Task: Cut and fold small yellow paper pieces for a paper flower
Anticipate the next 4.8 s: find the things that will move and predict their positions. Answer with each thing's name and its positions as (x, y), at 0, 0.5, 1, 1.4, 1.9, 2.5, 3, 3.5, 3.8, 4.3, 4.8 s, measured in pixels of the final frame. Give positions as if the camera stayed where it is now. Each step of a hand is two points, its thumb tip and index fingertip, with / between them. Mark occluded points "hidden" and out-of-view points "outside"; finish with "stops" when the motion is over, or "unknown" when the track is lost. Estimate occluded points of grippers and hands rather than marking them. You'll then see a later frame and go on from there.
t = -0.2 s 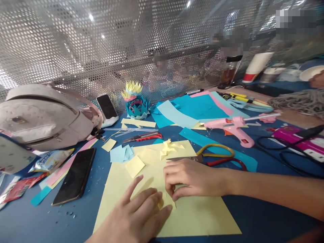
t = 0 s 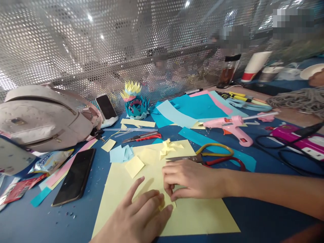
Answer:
left hand: (161, 218)/(172, 205) (165, 217)/(178, 205) (165, 218)/(177, 204) (164, 218)/(176, 204) (164, 216)/(173, 203) (168, 215)/(167, 216) (162, 217)/(173, 203) (162, 217)/(172, 203) (167, 233)/(169, 204) (164, 229)/(167, 203) outside/(168, 204)
right hand: (166, 199)/(171, 196) (167, 200)/(170, 195) (170, 201)/(168, 193) (178, 202)/(177, 197) (171, 200)/(170, 191) (172, 201)/(170, 194) (171, 189)/(166, 186) (166, 193)/(168, 195) (167, 184)/(168, 188) (170, 187)/(167, 193) (170, 190)/(174, 190)

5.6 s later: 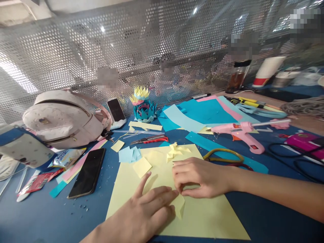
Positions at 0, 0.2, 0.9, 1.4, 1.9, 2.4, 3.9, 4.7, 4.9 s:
small folded yellow paper: (178, 205) (177, 204) (179, 209) (178, 205) (178, 207) (174, 203) stops
left hand: (174, 235)/(173, 214) (164, 213)/(175, 202) (173, 201)/(172, 201) (165, 200)/(164, 199) (163, 199)/(166, 198) (162, 192)/(168, 192) (156, 196)/(166, 194) (149, 198)/(165, 194) (156, 198)/(165, 196)
right hand: (181, 191)/(182, 195) (182, 191)/(184, 195) (182, 193)/(185, 197) (183, 195)/(184, 197) (182, 198)/(180, 199) (178, 194)/(176, 196) (174, 189)/(174, 191) (175, 190)/(173, 190) (175, 189)/(171, 190)

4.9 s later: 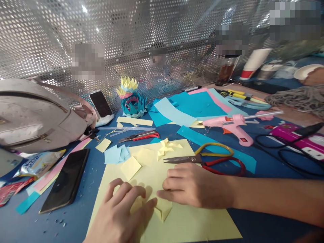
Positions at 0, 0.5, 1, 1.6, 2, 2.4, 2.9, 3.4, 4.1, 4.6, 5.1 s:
small folded yellow paper: (163, 209) (162, 209) (163, 207) (163, 206) (162, 207) (163, 206) (170, 213) (179, 217) (183, 218) (184, 219) (174, 214)
left hand: (144, 206)/(155, 200) (143, 213)/(156, 200) (144, 215)/(157, 200) (143, 211)/(156, 201) (141, 213)/(155, 204) (139, 209)/(156, 202) (154, 225)/(166, 214) (161, 236)/(173, 226) (167, 231)/(175, 223) (164, 237)/(175, 222) (157, 225)/(164, 209)
right hand: (166, 192)/(161, 192) (167, 196)/(162, 199) (168, 190)/(164, 196) (165, 194)/(167, 193) (166, 192)/(166, 192) (168, 194)/(164, 193) (167, 202)/(169, 195) (168, 208)/(168, 202) (171, 205)/(171, 206) (174, 210)/(179, 205) (168, 203)/(171, 201)

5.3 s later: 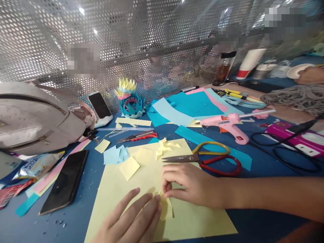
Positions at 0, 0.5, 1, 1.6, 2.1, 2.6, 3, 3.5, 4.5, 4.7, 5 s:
small folded yellow paper: (166, 207) (167, 202) (166, 199) (166, 198) (165, 198) (166, 197) (166, 197) (166, 197) (169, 198) stops
left hand: (152, 223)/(161, 207) (165, 235)/(169, 205) (165, 229)/(172, 201) (162, 220)/(170, 199) (160, 221)/(171, 200) (161, 223)/(172, 201) (161, 223)/(171, 200) (162, 224)/(173, 201) outside/(169, 202) (159, 229)/(166, 210) (160, 226)/(168, 213)
right hand: (164, 195)/(166, 194) (163, 191)/(166, 190) (163, 191)/(166, 191) (174, 201)/(168, 197) (164, 187)/(168, 191) (164, 188)/(169, 190) (165, 189)/(169, 191) (166, 190)/(168, 191) (167, 189)/(169, 188) (167, 189)/(168, 183) (169, 188)/(172, 188)

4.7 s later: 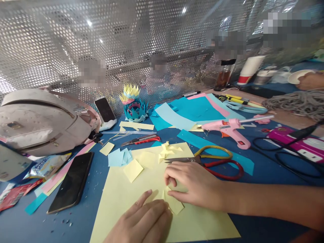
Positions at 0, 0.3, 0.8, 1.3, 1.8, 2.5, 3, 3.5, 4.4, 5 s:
left hand: (162, 229)/(168, 212) (163, 227)/(171, 214) (166, 221)/(174, 209) (165, 223)/(172, 210) (172, 241)/(173, 206) (166, 220)/(173, 208) (164, 219)/(172, 208) (162, 214)/(168, 201) (157, 216)/(166, 200) (159, 217)/(164, 202)
right hand: (170, 192)/(171, 186) (171, 191)/(174, 190) (168, 194)/(177, 196) (180, 196)/(191, 197) (174, 192)/(191, 189) (171, 186)/(172, 187) (170, 184)/(171, 187) (171, 185)/(172, 189) (168, 187)/(172, 191) (172, 193)/(181, 191)

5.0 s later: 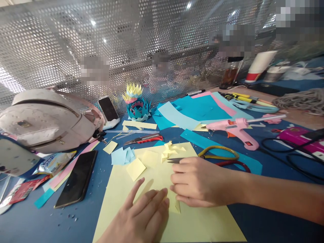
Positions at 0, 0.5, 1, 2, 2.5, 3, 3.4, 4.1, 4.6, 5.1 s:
left hand: (162, 217)/(167, 202) (160, 218)/(167, 202) (163, 225)/(168, 203) outside/(169, 208) outside/(173, 209) outside/(170, 207) outside/(172, 206) outside/(172, 208) (164, 223)/(172, 207) (164, 222)/(173, 206)
right hand: (174, 193)/(184, 192) (171, 192)/(175, 190) (172, 200)/(183, 197) (174, 205)/(178, 205) (172, 203)/(176, 202) (173, 204)/(176, 200) (176, 202)/(182, 202) (175, 203)/(178, 196) (175, 197)/(189, 201) (176, 203)/(188, 202)

